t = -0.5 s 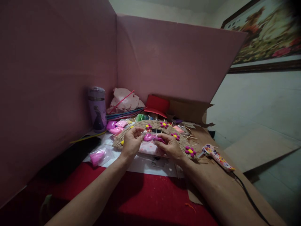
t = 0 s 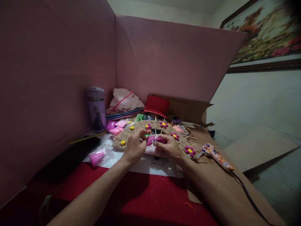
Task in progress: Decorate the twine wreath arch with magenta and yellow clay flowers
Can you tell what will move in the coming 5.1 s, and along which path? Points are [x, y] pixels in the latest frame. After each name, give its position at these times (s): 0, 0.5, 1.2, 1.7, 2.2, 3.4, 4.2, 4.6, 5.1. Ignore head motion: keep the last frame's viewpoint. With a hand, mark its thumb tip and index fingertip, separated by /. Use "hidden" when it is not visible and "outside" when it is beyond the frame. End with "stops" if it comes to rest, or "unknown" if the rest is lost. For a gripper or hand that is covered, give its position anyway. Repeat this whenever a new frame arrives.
left hand: [147, 140]/[149, 134] [148, 137]/[146, 133] [150, 137]/[146, 135] [143, 137]/[141, 133] [146, 139]/[143, 135] [153, 141]/[149, 141] [149, 135]/[144, 137] [149, 135]/[144, 137] [143, 133]/[139, 134]
right hand: [152, 143]/[152, 141] [155, 139]/[157, 139] [158, 138]/[157, 133] [157, 140]/[155, 133] [156, 138]/[155, 137] [153, 141]/[152, 138] [152, 143]/[152, 138] [151, 144]/[151, 140] [156, 137]/[156, 137]

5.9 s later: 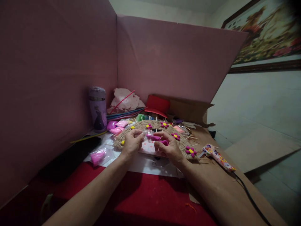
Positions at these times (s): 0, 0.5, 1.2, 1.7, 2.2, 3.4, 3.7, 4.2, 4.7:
magenta clay lump: [159, 139] [170, 136] [167, 137] [172, 139] [164, 134] [170, 136] [171, 139] [168, 142] [177, 135]
right hand: [154, 142]/[154, 136] [168, 130]/[168, 131] [164, 133]/[167, 133] [177, 124]/[169, 138] [166, 129]/[166, 126] [171, 126]/[167, 128] [171, 125]/[168, 131] [166, 128]/[163, 133] [156, 139]/[158, 141]

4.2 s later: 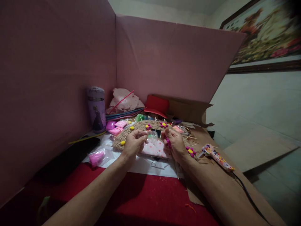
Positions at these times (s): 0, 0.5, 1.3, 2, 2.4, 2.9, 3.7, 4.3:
magenta clay lump: [168, 143] [177, 135] [187, 126] [144, 142] [141, 143] [144, 143] [147, 138] [149, 135]
clear plastic clay wrapper: [151, 135] [150, 137] [183, 124] hidden hidden hidden hidden hidden
left hand: [151, 136]/[147, 135] [149, 133]/[145, 137] [148, 143]/[148, 135] [147, 130]/[151, 131] [145, 131]/[146, 133] [148, 140]/[148, 132] [157, 140]/[158, 135] [154, 135]/[153, 130]
right hand: [165, 129]/[163, 133] [155, 140]/[157, 141] [184, 114]/[186, 118] [137, 151]/[141, 130] [160, 141]/[155, 133] [157, 143]/[151, 138] [153, 142]/[151, 144] [161, 136]/[159, 133]

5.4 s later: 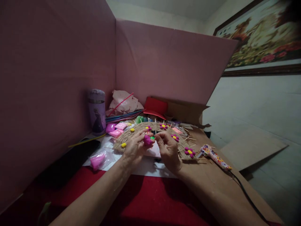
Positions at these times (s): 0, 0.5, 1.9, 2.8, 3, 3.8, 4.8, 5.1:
magenta clay lump: [148, 141] [151, 139] [153, 141] [156, 140] [157, 141] [159, 142] stops
left hand: [146, 134]/[148, 130] [150, 131]/[152, 133] [154, 137]/[151, 139] [157, 141]/[155, 139] [156, 141]/[155, 142] [152, 135]/[151, 137] [148, 136]/[146, 136] [152, 134]/[150, 138]
right hand: [156, 137]/[154, 139] [154, 143]/[153, 138] [154, 143]/[154, 139] [156, 141]/[154, 139] [156, 142]/[154, 139] [162, 136]/[158, 137] stops

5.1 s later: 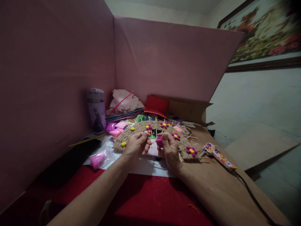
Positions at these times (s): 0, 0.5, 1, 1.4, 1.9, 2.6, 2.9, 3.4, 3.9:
small magenta clay petal: [148, 134] [150, 136] [150, 135] [150, 135] [149, 135] [153, 139] stops
left hand: [151, 132]/[150, 137] [154, 137]/[150, 137] [153, 135]/[150, 138] [154, 136]/[151, 136] [152, 133]/[151, 137] [155, 140]/[152, 137] [154, 138]/[153, 137] [156, 138]/[153, 142] [155, 136]/[153, 143]
right hand: [163, 135]/[159, 137] [161, 137]/[159, 139] [161, 137]/[159, 140] [162, 137]/[160, 141] [163, 136]/[157, 141] [155, 141]/[154, 140] stops

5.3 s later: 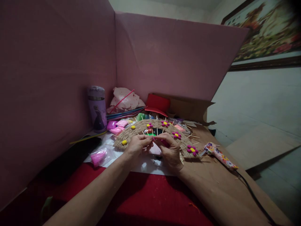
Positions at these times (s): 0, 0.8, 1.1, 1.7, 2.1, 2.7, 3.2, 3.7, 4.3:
small magenta clay petal: [153, 138] [153, 139] [153, 138] [149, 129] [148, 116] [146, 122] stops
left hand: [156, 136]/[152, 142] [155, 134]/[152, 141] [155, 135]/[152, 142] [153, 130]/[150, 130] [150, 116]/[149, 116] [148, 122]/[147, 121] [148, 123]/[148, 122] [146, 123]/[148, 123] [143, 124]/[146, 122]

